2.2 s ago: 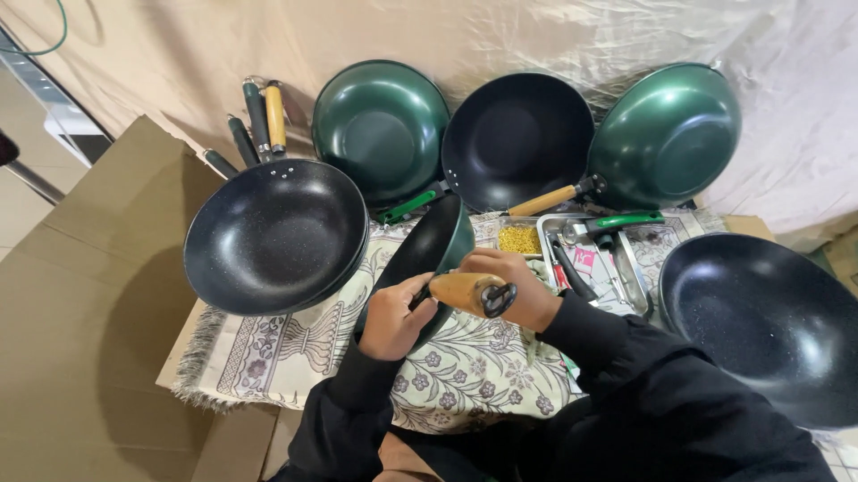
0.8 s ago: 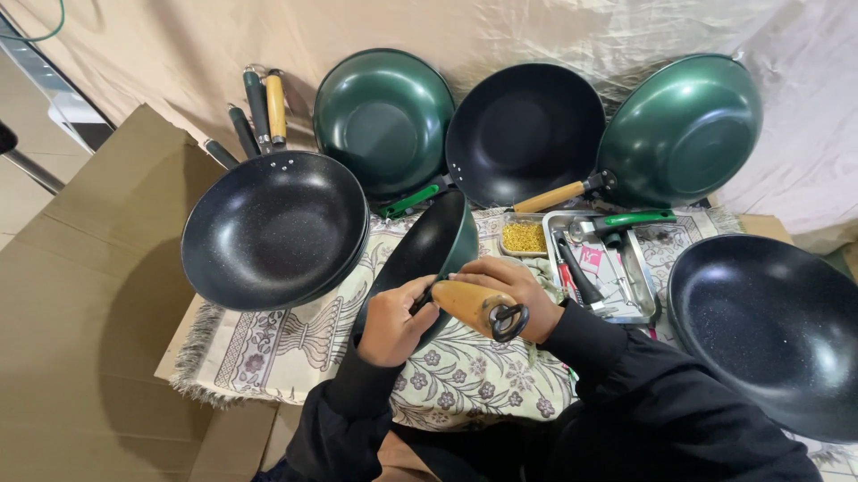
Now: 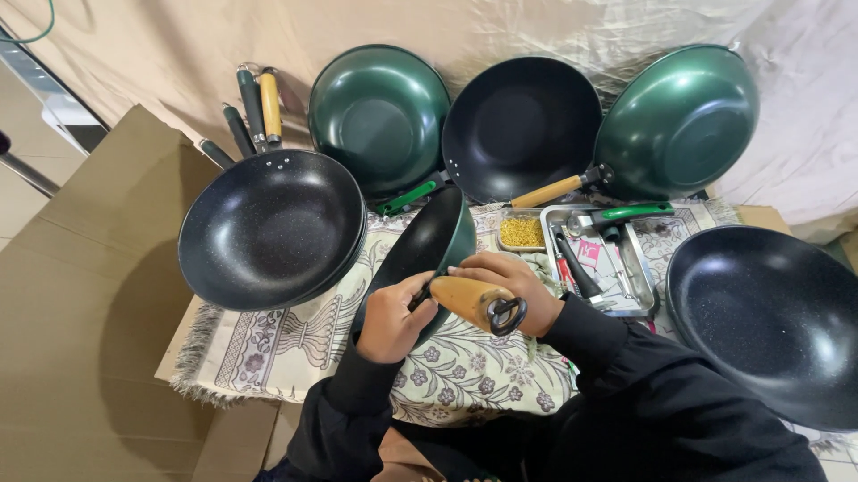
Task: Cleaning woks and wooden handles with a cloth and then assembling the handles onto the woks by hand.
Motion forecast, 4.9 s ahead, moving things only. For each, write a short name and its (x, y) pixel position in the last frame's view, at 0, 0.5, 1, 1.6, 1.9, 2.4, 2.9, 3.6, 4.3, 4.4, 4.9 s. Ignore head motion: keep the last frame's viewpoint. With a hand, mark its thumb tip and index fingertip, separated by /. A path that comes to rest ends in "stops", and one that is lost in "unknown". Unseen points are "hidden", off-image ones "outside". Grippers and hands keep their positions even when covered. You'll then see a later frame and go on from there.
right hand: (454, 303)/(452, 274) (455, 300)/(450, 275) (458, 293)/(456, 280) (464, 294)/(460, 279) (458, 304)/(456, 278) (455, 301)/(454, 273) (460, 294)/(457, 272) (464, 301)/(458, 273) (466, 294)/(468, 267) (463, 296)/(462, 272) (472, 296)/(467, 269)

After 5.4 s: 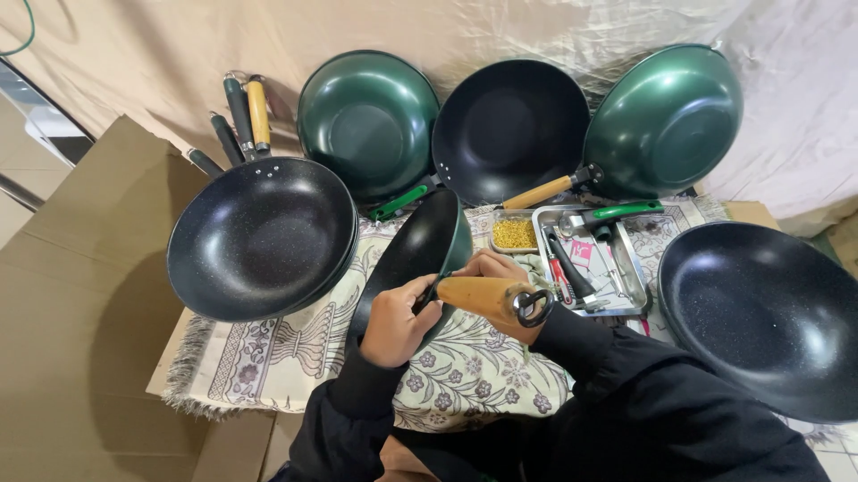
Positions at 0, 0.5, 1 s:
left hand: (438, 300)/(445, 276) (440, 300)/(419, 238) (454, 309)/(447, 283)
right hand: (453, 292)/(459, 279) (462, 294)/(472, 274) (466, 273)/(449, 272)

